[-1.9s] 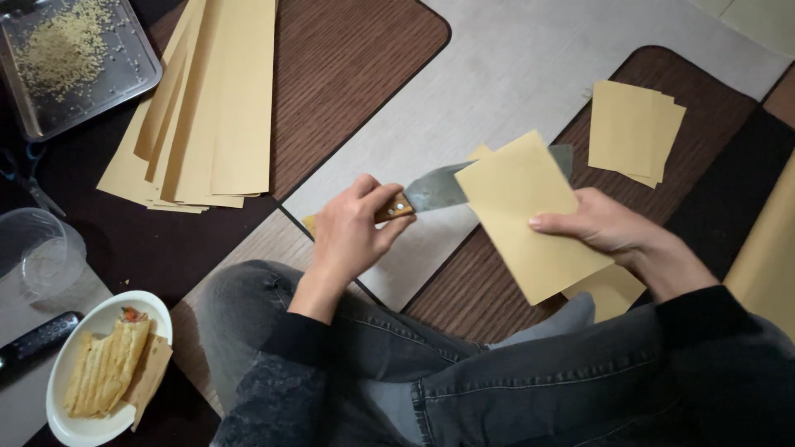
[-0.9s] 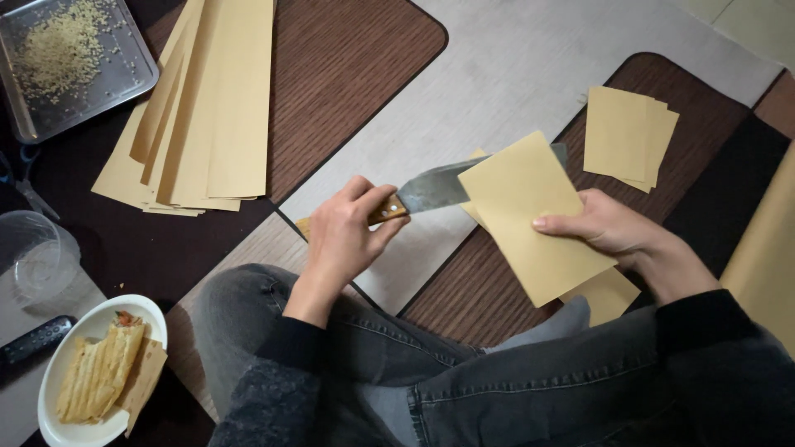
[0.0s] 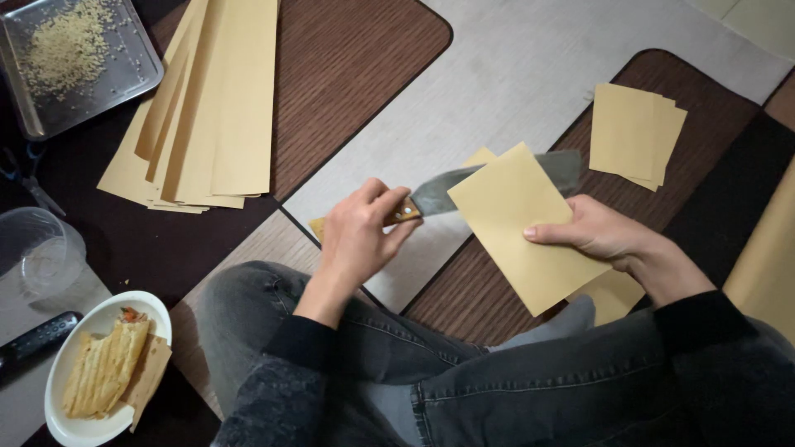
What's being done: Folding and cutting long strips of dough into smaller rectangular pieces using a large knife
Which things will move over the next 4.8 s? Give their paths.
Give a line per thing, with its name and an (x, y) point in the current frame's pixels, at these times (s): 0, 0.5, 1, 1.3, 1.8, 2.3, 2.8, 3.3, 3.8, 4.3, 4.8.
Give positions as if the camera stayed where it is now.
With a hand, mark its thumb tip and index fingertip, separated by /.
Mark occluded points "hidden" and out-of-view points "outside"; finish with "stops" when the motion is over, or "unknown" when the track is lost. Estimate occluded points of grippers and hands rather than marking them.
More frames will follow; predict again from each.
large knife with wooden handle: (442, 194) (445, 198) (440, 190) (436, 190) (444, 195) (434, 193) (373, 159) (353, 178) stops
folded yellow rectangular sheet: (527, 227) (524, 228) (521, 234) (522, 233) (517, 242) (520, 239) (528, 221) (542, 210) (512, 216) (545, 149) (656, 136)
left hand: (413, 224)/(407, 195) (418, 227)/(412, 197) (410, 221)/(404, 194) (405, 221)/(400, 193) (414, 222)/(408, 196) (404, 221)/(399, 194) (366, 195)/(347, 172) (363, 211)/(345, 176) (466, 235)/(453, 244) (443, 230)/(440, 222) (431, 240)/(440, 236)
right hand: (530, 236)/(542, 238) (526, 238)/(540, 238) (523, 245)/(538, 247) (524, 245)/(539, 247) (517, 253)/(534, 255) (519, 251)/(537, 253) (518, 231)/(534, 239) (523, 210)/(531, 225) (499, 223)/(496, 235) (551, 191)/(552, 186) (653, 173)/(658, 172)

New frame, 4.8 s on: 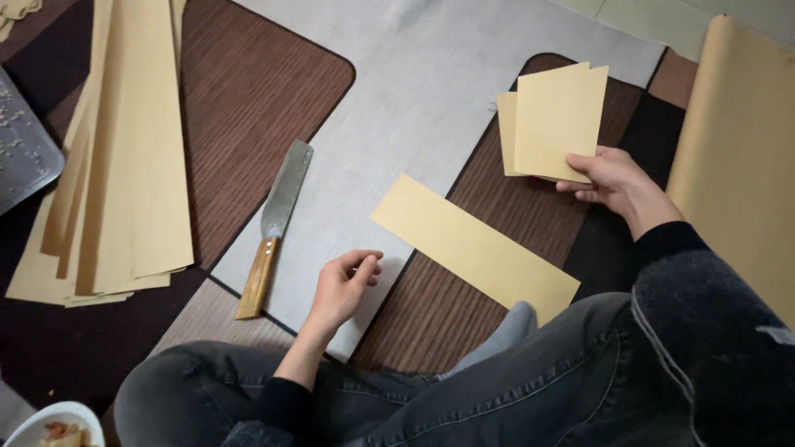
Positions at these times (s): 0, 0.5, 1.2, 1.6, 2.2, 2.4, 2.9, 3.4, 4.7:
folded yellow rectangular sheet: (559, 123) (533, 133) (528, 139) stops
yellow rectangular strip: (472, 246) (472, 246) (455, 244) (439, 254) (430, 261) (429, 256) (389, 248) (324, 222) (384, 233)
left hand: (372, 261)/(381, 255) (369, 259)/(378, 254) (378, 254)/(379, 246) (377, 256)/(376, 246) (378, 264)/(371, 252) (378, 264)/(372, 267) (360, 226)/(365, 243) (267, 224)/(271, 221) (416, 270)/(411, 241)
right hand: (571, 156)/(578, 154) (503, 188)/(516, 177) (456, 244)/(464, 204) (437, 246)/(463, 195) (433, 261)/(445, 207) (443, 234)/(446, 224) (415, 223)/(413, 213) (450, 219)/(453, 213) (439, 228)/(447, 232)

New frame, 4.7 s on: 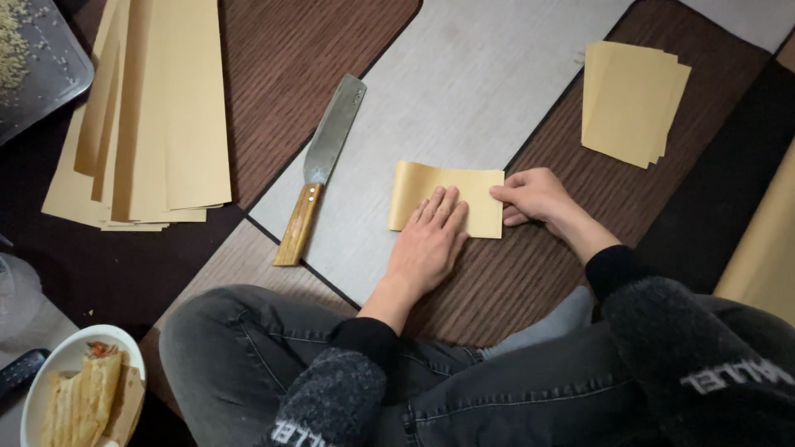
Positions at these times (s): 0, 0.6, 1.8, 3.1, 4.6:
left hand: (465, 236)/(463, 203) (408, 204)/(409, 162) (399, 209)/(403, 170) (400, 210)/(403, 170) (407, 205)/(404, 176)
right hand: (494, 190)/(501, 195) (495, 181)/(500, 185) (495, 183)/(497, 186) (495, 181)/(498, 186) (429, 197)/(413, 173)

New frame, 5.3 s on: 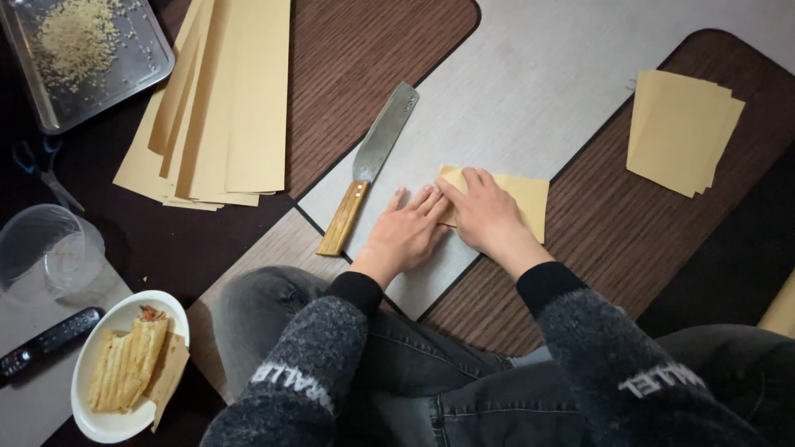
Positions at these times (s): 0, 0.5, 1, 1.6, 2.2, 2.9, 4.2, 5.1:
yellow rectangular strip: (492, 204) (495, 203) (493, 204) (496, 202) (495, 197) (489, 218) (503, 257) (528, 235)
left hand: (443, 231)/(445, 197) (446, 235)/(445, 198) (427, 210)/(441, 184) (433, 240)/(450, 211) (428, 251)/(438, 226) (431, 244)/(435, 206) (447, 203)/(444, 205) (443, 199)/(433, 188)
right hand: (461, 209)/(445, 185) (455, 200)/(444, 169) (466, 199)/(444, 169) (452, 208)/(447, 165) (468, 184)/(457, 149) (507, 220)/(529, 196) (499, 261)/(509, 258) (528, 253)/(544, 254)

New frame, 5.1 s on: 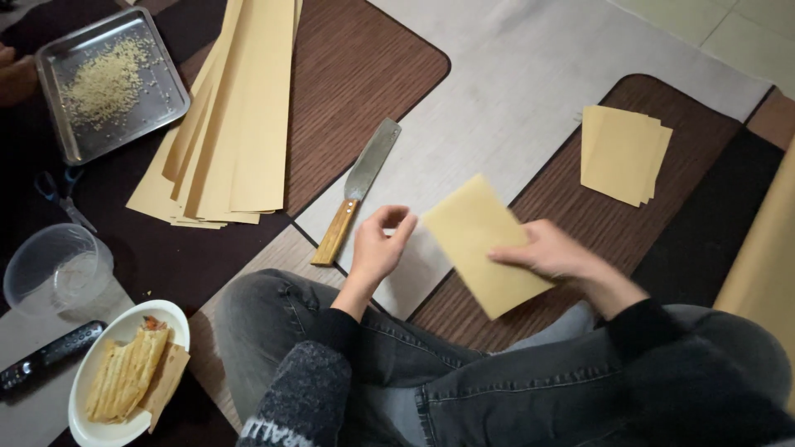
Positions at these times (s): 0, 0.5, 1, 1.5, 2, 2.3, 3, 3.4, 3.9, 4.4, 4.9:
large knife with wooden handle: (355, 191) (353, 194) (373, 163) (412, 195) (404, 193) (405, 194) (408, 195) (412, 199) (435, 213) (442, 213) (434, 207)
yellow rectangular strip: (487, 246) (570, 206) (564, 202) (581, 199) (577, 194) (579, 193) (579, 194) (568, 200) (533, 220) (518, 233) (527, 225)
left hand: (415, 218)/(407, 211) (351, 206)/(339, 199) (369, 189)/(341, 161) (396, 224)/(374, 212) (389, 222)/(368, 208) (392, 222)/(371, 207) (394, 223)/(370, 208) (396, 225)/(374, 210) (413, 239)/(403, 222) (419, 240)/(409, 223) (412, 237)/(399, 219)
right hand: (488, 260)/(502, 262) (577, 218)/(576, 222) (574, 212)/(564, 208) (587, 208)/(575, 209) (589, 202)/(577, 199) (592, 200)/(580, 199) (592, 202)/(579, 201) (578, 211)/(571, 208) (535, 229)/(546, 236) (517, 245)/(530, 249) (529, 237)/(542, 240)

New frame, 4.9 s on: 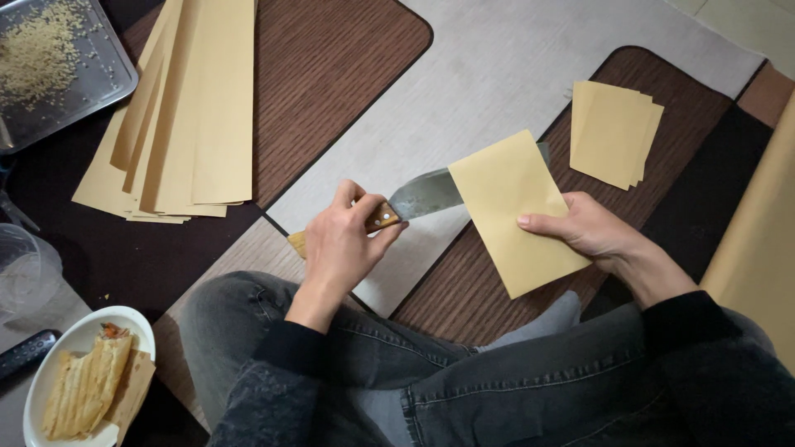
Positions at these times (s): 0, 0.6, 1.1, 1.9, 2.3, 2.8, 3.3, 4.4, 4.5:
large knife with wooden handle: (420, 196) (406, 196) (419, 200) (428, 205) (401, 198) (427, 206) (410, 201) (408, 198) (419, 203)
yellow rectangular strip: (518, 212) (531, 203) (517, 218) (511, 223) (534, 209) (508, 228) (519, 217) (523, 215) (514, 221)
left hand: (397, 228)/(382, 209) (384, 226)/(369, 208) (395, 230)/(384, 210) (402, 234)/(390, 213) (380, 227)/(367, 205) (404, 235)/(394, 213) (384, 232)/(373, 208) (387, 228)/(375, 205) (393, 232)/(385, 209)
right hand: (520, 225)/(533, 228) (532, 214)/(545, 218) (517, 231)/(531, 233) (515, 237)/(525, 238) (535, 221)/(546, 223) (510, 241)/(522, 242) (523, 228)/(535, 231) (528, 228)/(539, 230) (516, 235)/(528, 236)

